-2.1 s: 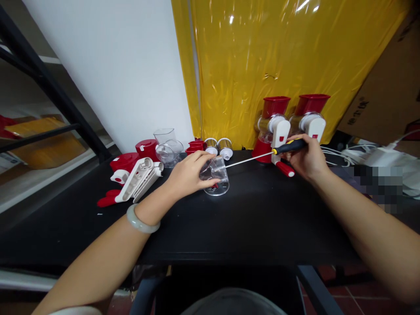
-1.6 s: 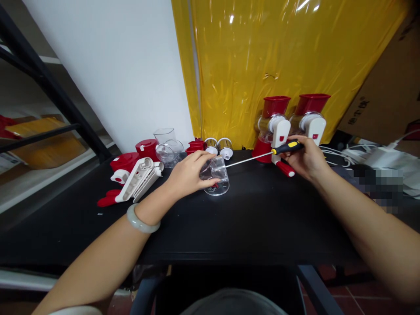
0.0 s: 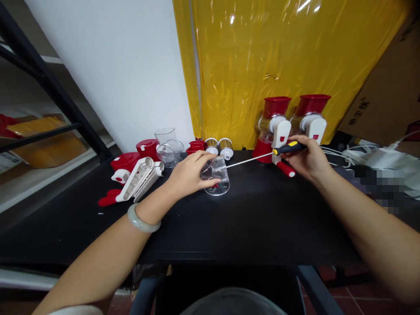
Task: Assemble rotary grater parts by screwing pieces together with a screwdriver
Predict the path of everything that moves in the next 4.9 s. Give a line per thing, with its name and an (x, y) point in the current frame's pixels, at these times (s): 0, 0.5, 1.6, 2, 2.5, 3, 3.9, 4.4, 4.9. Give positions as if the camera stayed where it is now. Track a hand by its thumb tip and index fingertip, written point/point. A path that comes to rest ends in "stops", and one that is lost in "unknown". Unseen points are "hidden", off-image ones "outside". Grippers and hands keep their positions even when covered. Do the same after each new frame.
left hand: (218, 179)/(217, 157) (218, 180)/(217, 157) (221, 179)/(225, 161) (226, 179)/(225, 161) (226, 180)/(224, 162) (226, 180)/(221, 156) (222, 179)/(217, 158) stops
right hand: (295, 139)/(296, 139) (294, 134)/(292, 141) (294, 137)/(293, 140) (304, 130)/(291, 141) (302, 133)/(294, 141) (299, 138)/(294, 142) (293, 133)/(289, 145) stops

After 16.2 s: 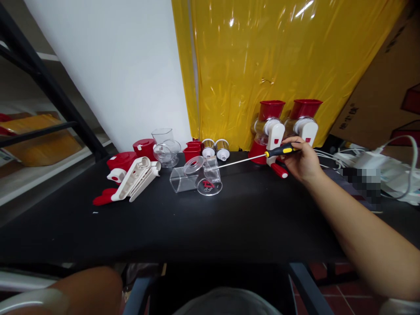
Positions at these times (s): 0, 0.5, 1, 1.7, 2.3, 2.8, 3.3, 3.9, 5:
right hand: (290, 143)/(290, 145) (289, 144)/(288, 144) (289, 146)/(287, 145) (292, 138)/(285, 145) (287, 140)/(285, 146) (288, 140)/(287, 145) (298, 136)/(287, 144) (288, 140)/(287, 145) (288, 140)/(287, 145)

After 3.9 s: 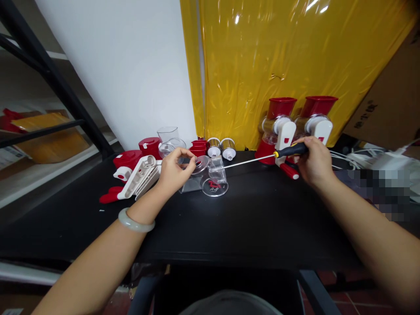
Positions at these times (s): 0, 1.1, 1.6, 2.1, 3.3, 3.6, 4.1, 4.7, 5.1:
right hand: (301, 139)/(299, 144) (301, 139)/(299, 144) (302, 143)/(298, 145) (306, 136)/(296, 145) (311, 135)/(298, 146) (299, 140)/(299, 144) (312, 135)/(298, 145) (312, 135)/(298, 145) (301, 143)/(299, 146)

